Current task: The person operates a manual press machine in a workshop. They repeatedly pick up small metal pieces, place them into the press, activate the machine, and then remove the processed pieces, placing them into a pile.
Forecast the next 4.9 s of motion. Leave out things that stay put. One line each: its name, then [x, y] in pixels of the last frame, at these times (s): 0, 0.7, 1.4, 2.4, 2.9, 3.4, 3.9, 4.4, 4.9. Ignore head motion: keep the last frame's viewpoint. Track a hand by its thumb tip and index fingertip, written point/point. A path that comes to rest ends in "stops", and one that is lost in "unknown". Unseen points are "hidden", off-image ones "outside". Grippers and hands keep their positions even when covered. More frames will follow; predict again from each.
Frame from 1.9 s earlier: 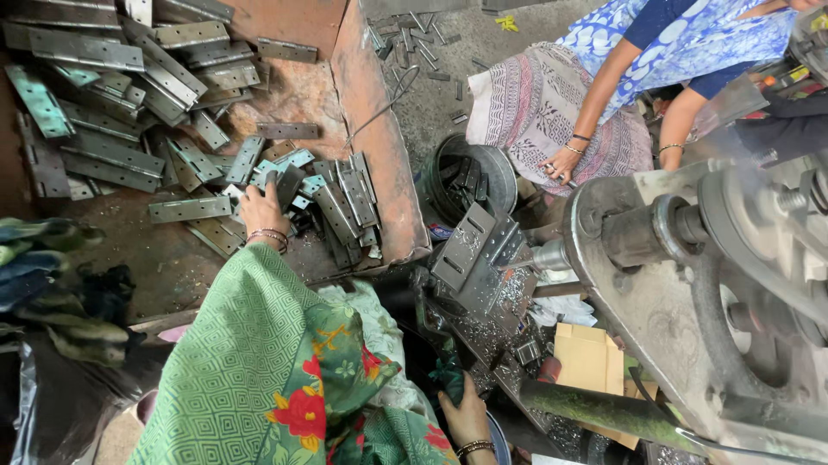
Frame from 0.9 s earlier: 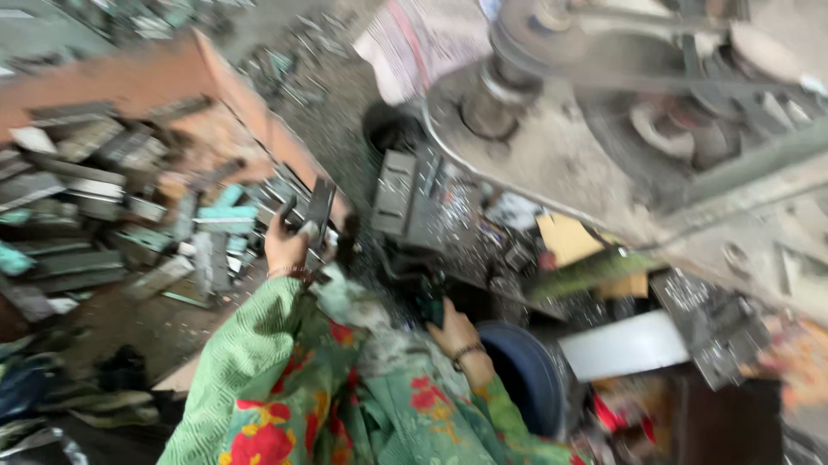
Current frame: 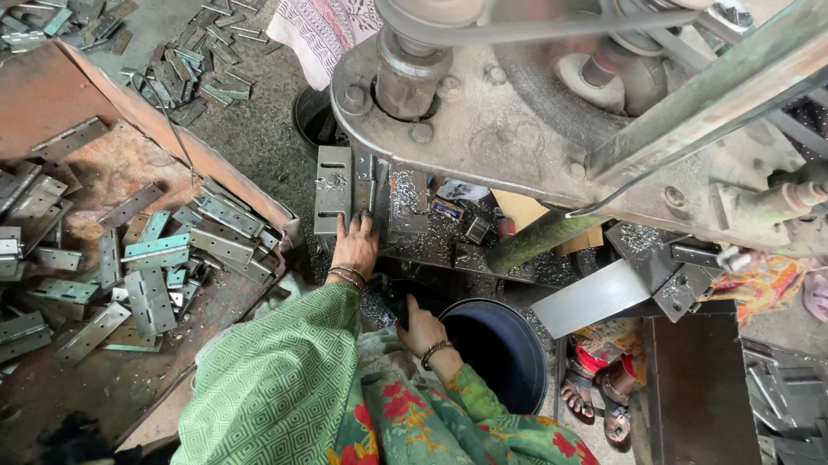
steel hinge: [370, 191] [371, 188] [372, 195] [367, 190] [366, 176] [368, 224] [368, 229] [397, 223] [370, 217]
cloth-wrapped machine lever: [396, 307] [398, 302] [400, 312] [393, 326] [395, 315] [393, 307] [401, 285] [414, 330] [386, 275]
left hand: [368, 242]/[370, 225] [368, 230]/[359, 225] [375, 238]/[364, 224] [362, 211]/[353, 199] [364, 208]/[354, 198] [357, 270]/[354, 254] [358, 246]/[359, 229] [348, 228]/[337, 209] [371, 251]/[362, 238]
right hand: [398, 329]/[412, 295] [401, 325]/[414, 288] [399, 330]/[413, 294] [393, 345]/[405, 307] [397, 337]/[409, 300] [397, 330]/[408, 293] [396, 298]/[410, 270] [419, 242]/[426, 237] [390, 285]/[395, 254]

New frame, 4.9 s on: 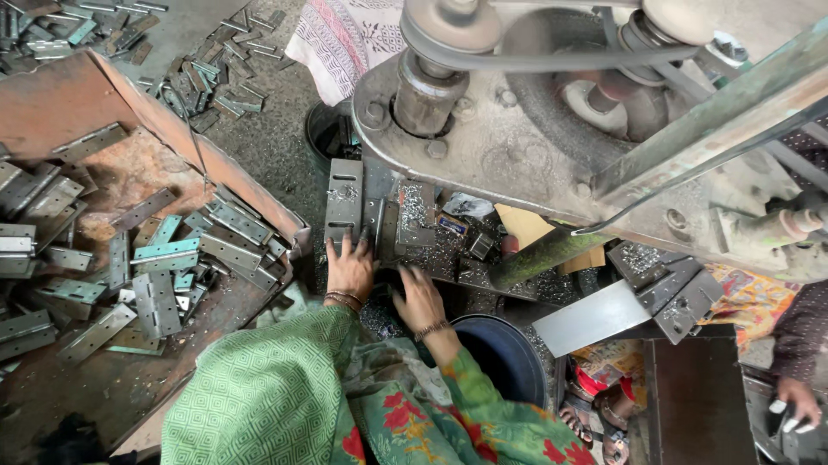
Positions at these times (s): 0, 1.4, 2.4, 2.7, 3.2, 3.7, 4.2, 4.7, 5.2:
steel hinge: [379, 226] [378, 209] [375, 194] [376, 193] [373, 183] hidden hidden hidden hidden
steel hinge: [157, 305] [157, 305] [157, 305] [157, 305] [157, 305] [157, 305] [145, 299] [189, 271] [375, 221]
cloth-wrapped machine lever: [392, 284] [400, 314] [395, 330] [400, 327] [390, 331] [405, 312] [406, 320] stops
left hand: [378, 260]/[370, 246] [377, 243]/[368, 238] [375, 232]/[370, 219] [375, 232]/[370, 215] [368, 225]/[366, 206] [235, 259]/[222, 241] [166, 318]/[131, 319] [195, 284]/[166, 270] [384, 278]/[383, 246]
right hand: [395, 294]/[402, 264] [402, 338]/[414, 300] [394, 350]/[408, 312] [397, 344]/[410, 307] [385, 347]/[403, 314] [407, 335]/[417, 304] [404, 341]/[417, 309] stops

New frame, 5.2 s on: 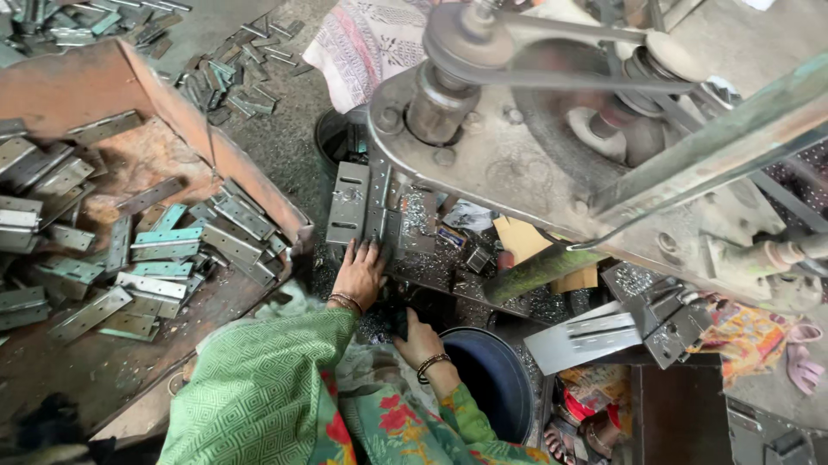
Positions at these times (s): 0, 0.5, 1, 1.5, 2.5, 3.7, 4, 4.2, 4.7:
steel hinge: [382, 217] [384, 201] [385, 198] [382, 205] [377, 198] [382, 189] [386, 188] [388, 195] [378, 215]
cloth-wrapped machine lever: [397, 320] [395, 319] [397, 315] [388, 332] [386, 334] [392, 324] [390, 333] [392, 326] [391, 300]
left hand: [385, 274]/[386, 243] [377, 244]/[384, 226] [379, 249]/[379, 240] [381, 251]/[373, 240] [373, 222]/[367, 219] [373, 210]/[370, 204] [378, 211]/[373, 205] [380, 209]/[377, 201] [368, 257]/[358, 250]
right hand: [395, 337]/[412, 304] [393, 340]/[409, 307] [398, 338]/[412, 304] [389, 347]/[407, 314] [385, 352]/[402, 318] [393, 347]/[408, 312] [382, 350]/[402, 319] [388, 347]/[409, 313] [396, 327]/[407, 294]

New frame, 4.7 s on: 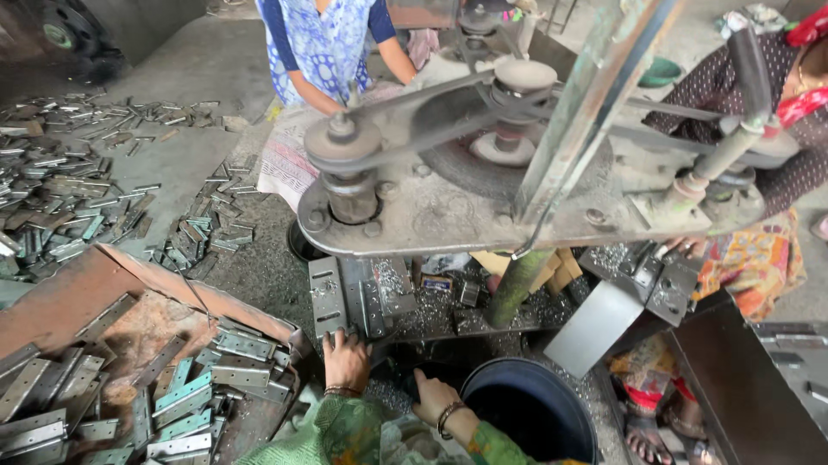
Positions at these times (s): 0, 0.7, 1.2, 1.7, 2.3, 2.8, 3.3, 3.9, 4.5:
steel hinge: [364, 307] [371, 318] [398, 320] [372, 309] [370, 301] [367, 295] [366, 294] [370, 290] [367, 286]
cloth-wrapped machine lever: [405, 381] [415, 392] [437, 412] [430, 409] [422, 404] [418, 403] [418, 395] [421, 395] [422, 406]
left hand: [369, 348]/[359, 345] [371, 351]/[367, 336] [363, 333]/[365, 322] [379, 355]/[366, 336] [377, 334]/[366, 319] [370, 320]/[359, 316] [376, 324]/[370, 327] [379, 327]/[368, 326] [375, 319]/[364, 305]
right hand: [418, 407]/[419, 370] [417, 414]/[425, 376] [413, 326]/[421, 323] [390, 345]/[382, 328] [423, 422]/[431, 385] [421, 419]/[428, 384] [422, 415]/[428, 376] [425, 415]/[431, 379] [424, 424]/[430, 383]

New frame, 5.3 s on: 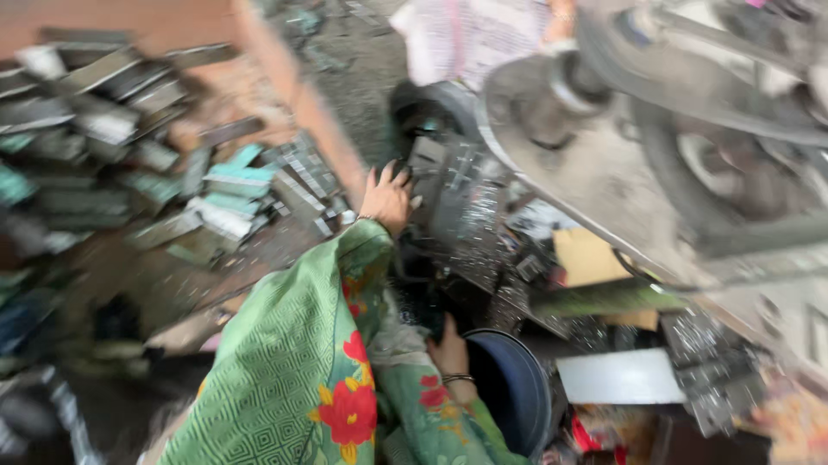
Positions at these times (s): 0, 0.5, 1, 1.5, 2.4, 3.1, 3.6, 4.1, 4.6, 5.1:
steel hinge: [166, 230] [166, 230] [146, 229] [181, 257] [424, 221] [451, 201] [451, 193] [448, 190] [454, 192] [454, 186]
cloth-wrapped machine lever: [428, 316] [435, 311] [435, 309] [438, 307] [443, 309] [446, 306] [436, 315] [438, 307] [443, 308] [442, 326]
left hand: [418, 201]/[412, 179] [210, 261]/[205, 248] [171, 244]/[168, 223] [173, 265]/[156, 251] [411, 215]/[408, 185] [435, 242]/[425, 224] [430, 233]/[427, 223] [433, 223]/[424, 215] [436, 230]/[427, 216] [435, 216]/[436, 198]
right hand: [427, 337]/[448, 309] [437, 334]/[454, 307] [440, 331]/[461, 305] [442, 328]/[460, 303] [434, 325]/[454, 297] [435, 326]/[457, 297] [425, 332]/[447, 305] [430, 327]/[451, 300] [431, 329]/[453, 299] [432, 337]/[445, 322]

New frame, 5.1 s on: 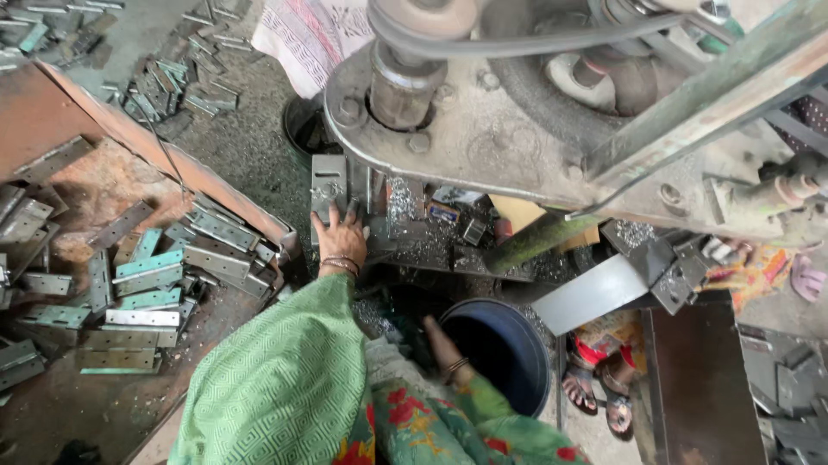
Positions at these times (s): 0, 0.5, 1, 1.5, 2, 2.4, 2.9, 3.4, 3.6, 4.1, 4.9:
steel hinge: [367, 194] [368, 188] [367, 187] [370, 184] [366, 204] [366, 232] [391, 253] [370, 229] [365, 223] [367, 209] [368, 208]
cloth-wrapped machine lever: [411, 329] [411, 267] [389, 266] [408, 333] [409, 314] [405, 315] [421, 328] [421, 328] [383, 273] [401, 324] [401, 320]
left hand: [364, 228]/[360, 209] [366, 226]/[359, 213] [361, 221]/[358, 211] [359, 207]/[355, 195] [367, 244]/[355, 236] [360, 267]/[359, 249] [353, 251]/[351, 237] [355, 249]/[350, 224] [372, 256]/[358, 242] [365, 247]/[357, 243] [368, 253]/[361, 246]
right hand: [410, 341]/[419, 322] [501, 375]/[506, 362] [394, 276]/[396, 250] [406, 353]/[422, 323] [413, 335]/[426, 304] [409, 336]/[423, 304] [412, 270]/[421, 253] [394, 257]/[384, 238] [390, 285]/[394, 254] [402, 342]/[416, 316] [395, 339]/[413, 311]

